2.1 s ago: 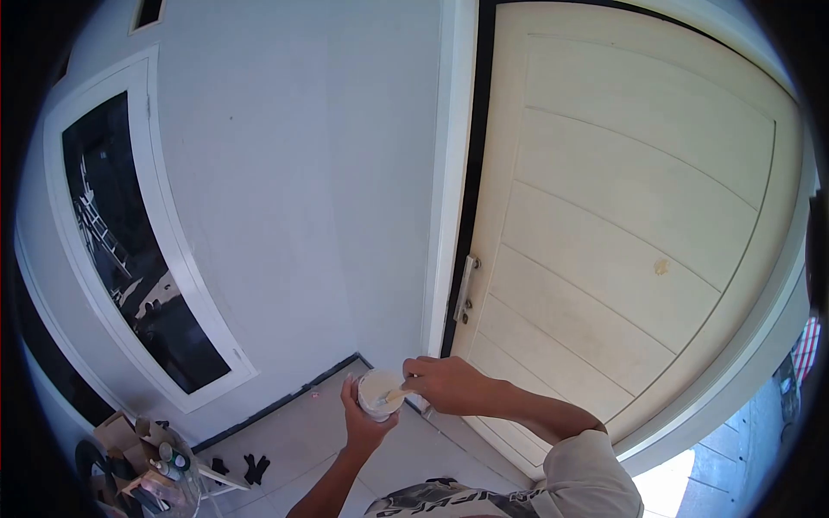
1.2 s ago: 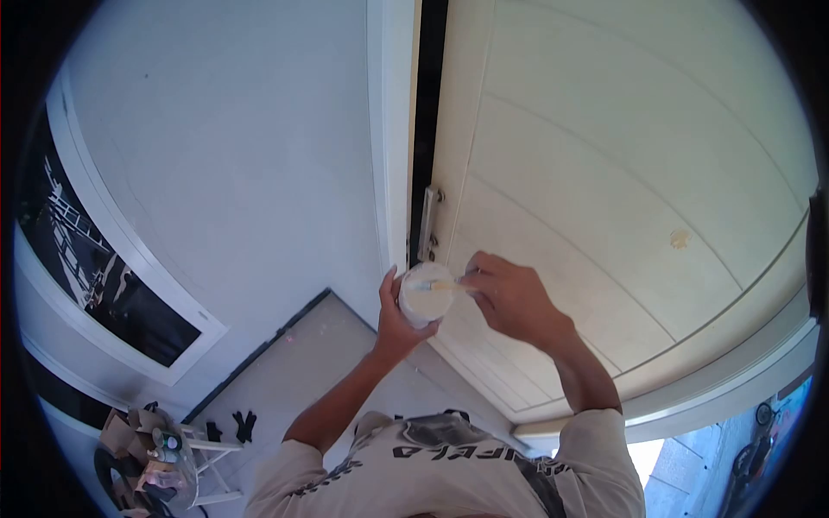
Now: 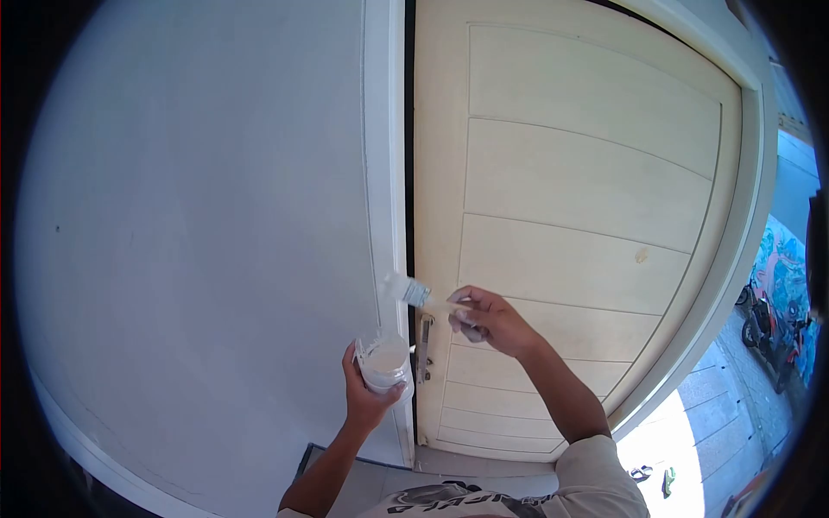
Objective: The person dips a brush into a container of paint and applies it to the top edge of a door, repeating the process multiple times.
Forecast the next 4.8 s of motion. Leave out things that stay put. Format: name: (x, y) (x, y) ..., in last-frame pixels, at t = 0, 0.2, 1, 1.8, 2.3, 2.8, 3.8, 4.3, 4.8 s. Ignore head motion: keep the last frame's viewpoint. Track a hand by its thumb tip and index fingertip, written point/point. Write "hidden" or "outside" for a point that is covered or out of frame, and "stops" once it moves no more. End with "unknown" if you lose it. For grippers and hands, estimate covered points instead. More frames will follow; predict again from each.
clear plastic paint container: (385, 364) (383, 362) (354, 353) (359, 348) (375, 347) stops
wooden-handled paintbrush: (431, 303) (478, 138) (542, 10) (595, 16) (557, 12) (517, 13) (566, 14) (588, 16) hidden
left hand: (402, 386)/(356, 342) (401, 385)/(354, 340) (375, 375)/(324, 337) (378, 369)/(329, 332) (395, 368)/(347, 329) stops
right hand: (460, 311)/(451, 305) (497, 166)/(486, 150) (537, 16)/(545, 7) (573, 32)/(584, 28) (479, 2)/outside (511, 5)/outside (459, 0)/outside (578, 22)/(588, 16) outside

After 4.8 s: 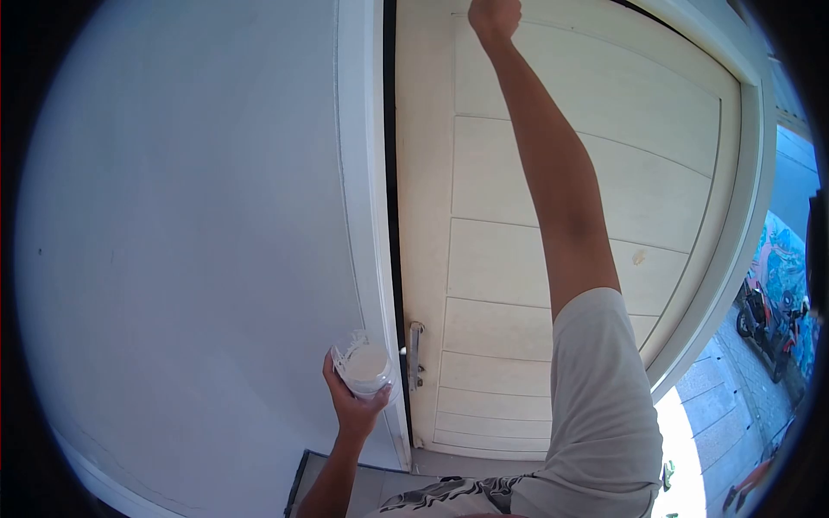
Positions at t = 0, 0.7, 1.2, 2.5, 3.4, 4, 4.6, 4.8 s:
clear plastic paint container: (364, 366) (371, 365) (376, 366) (372, 363) (461, 339) (490, 339) (527, 339) (527, 340)
wooden-handled paintbrush: hidden hidden (619, 20) hidden (604, 33) (722, 87) (687, 66) (731, 91)
left hand: (387, 389)/(334, 350) (392, 390)/(340, 349) (397, 390)/(344, 349) (392, 385)/(342, 345) (480, 362)/(430, 322) (509, 358)/(462, 321) (542, 356)/(498, 319) (542, 358)/(500, 321)
right hand: outside outside (606, 31)/(615, 25) outside (600, 26)/(605, 13) (715, 97)/(721, 93) (687, 62)/(687, 48) (722, 99)/(727, 90)

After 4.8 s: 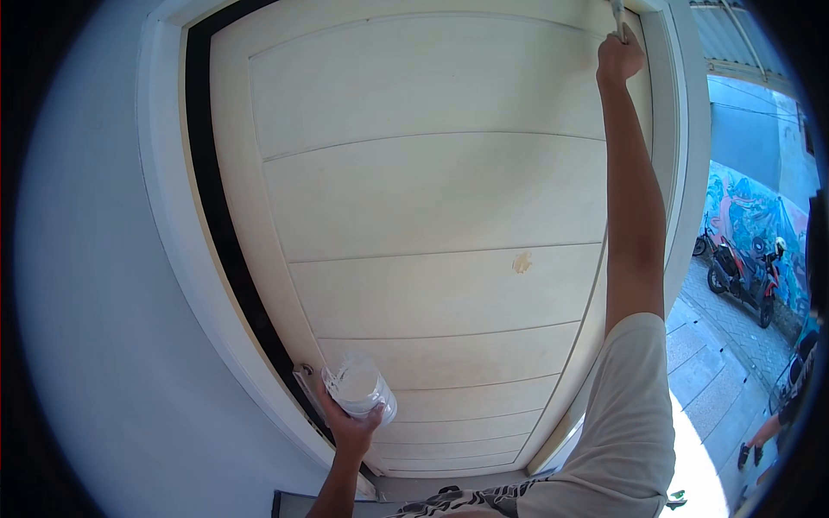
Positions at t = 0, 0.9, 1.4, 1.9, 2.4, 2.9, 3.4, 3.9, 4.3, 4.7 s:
clear plastic paint container: (359, 390) (367, 392) (367, 395) (374, 408) (393, 420) (412, 417) (413, 412) (411, 409) (402, 411) (392, 407)
wooden-handled paintbrush: (618, 16) (596, 16) (474, 32) (386, 311) (419, 389) (420, 405) (431, 392) (444, 401) (429, 398) (428, 395)
left hand: (381, 409)/(326, 371) (391, 413)/(332, 375) (390, 414)/(333, 380) (399, 425)/(340, 391) (418, 439)/(357, 402) (438, 435)/(381, 396) (433, 431)/(380, 392) (424, 429)/(378, 391) (418, 430)/(370, 388) (408, 427)/(360, 384)
right hand: (606, 29)/(612, 18) (595, 21)/(596, 3) (468, 34)/(465, 14) (422, 311)/(412, 300) (435, 375)/(436, 370) (426, 406)/(431, 398) (438, 390)/(445, 387) (459, 403)/(455, 394) stops

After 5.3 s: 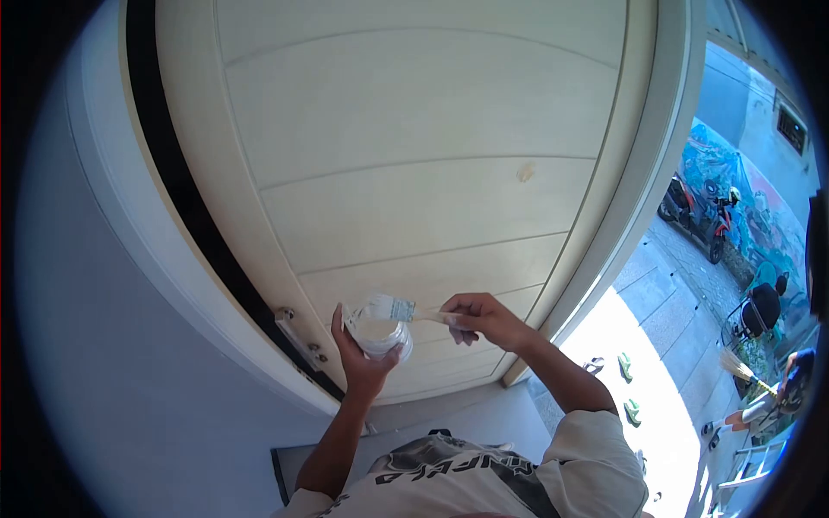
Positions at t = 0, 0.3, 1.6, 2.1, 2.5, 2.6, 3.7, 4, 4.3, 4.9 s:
clear plastic paint container: (381, 330) (385, 313) (400, 303) (398, 303) (399, 302) (399, 302) (399, 307) (398, 311) (409, 308) (374, 339)
wooden-handled paintbrush: (424, 313) (425, 293) outside outside hidden hidden outside outside stops
left hand: (400, 349)/(339, 305) (403, 330)/(346, 289) (417, 318)/(366, 285) stops
right hand: (447, 318)/(442, 321) (451, 297)/(445, 304) outside outside outside outside outside outside outside outside

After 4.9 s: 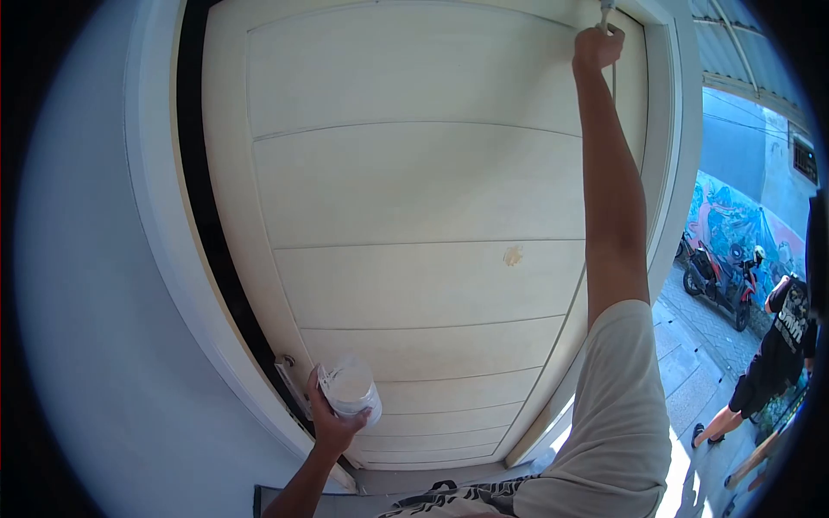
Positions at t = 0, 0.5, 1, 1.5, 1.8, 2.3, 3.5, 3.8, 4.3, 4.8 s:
clear plastic paint container: (350, 391) (348, 394) (363, 434) outside outside hidden hidden hidden outside outside
wooden-handled paintbrush: (605, 13) (622, 137) (589, 329) outside hidden hidden hidden hidden outside outside
left hand: (369, 412)/(320, 367) (363, 418)/(322, 366) (366, 459)/(346, 399) outside/(455, 491) outside unknown
right hand: (594, 29)/(605, 28) outside (582, 357)/(586, 346) outside unknown

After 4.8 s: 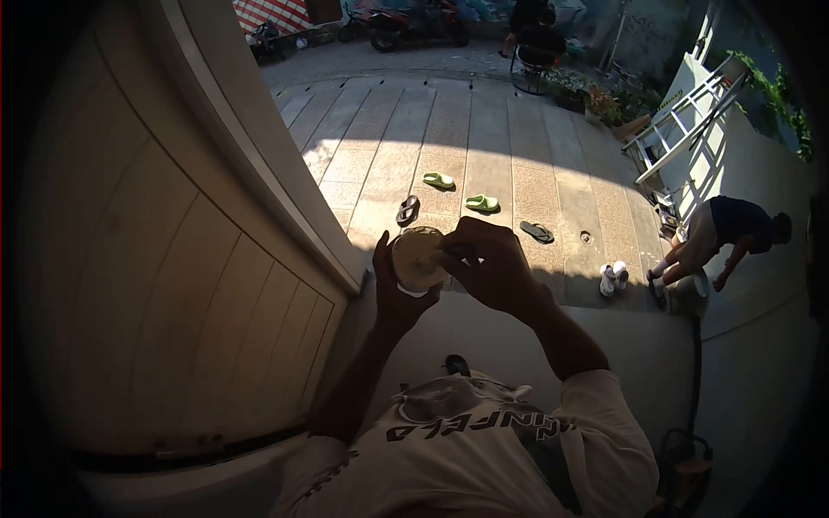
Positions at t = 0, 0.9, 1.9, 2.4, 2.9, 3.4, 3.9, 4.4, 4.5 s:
clear plastic paint container: (418, 260) (412, 238) (432, 227) (367, 261) (257, 361) (211, 443) (179, 447) (174, 451) (171, 458)
wooden-handled paintbrush: (440, 256) (437, 218) (470, 209) (391, 241) (252, 354) (197, 438) (161, 420) (149, 421) (149, 427)
left hand: (442, 285)/(388, 235) (440, 254)/(379, 223) (455, 245)/(398, 210) (393, 273)/(326, 256) (287, 364)/(225, 368) (234, 439)/(192, 452) (194, 438)/(167, 461) (187, 443)/(164, 466) (182, 451)/(161, 472)
right hand: (439, 258)/(443, 247) (437, 222)/(436, 211) (478, 213)/(474, 206) (414, 229)/(407, 230) (262, 337)/(254, 335) (197, 424)/(191, 425) (160, 400)/(160, 402) (149, 403)/(142, 404) (148, 411)/(141, 413)

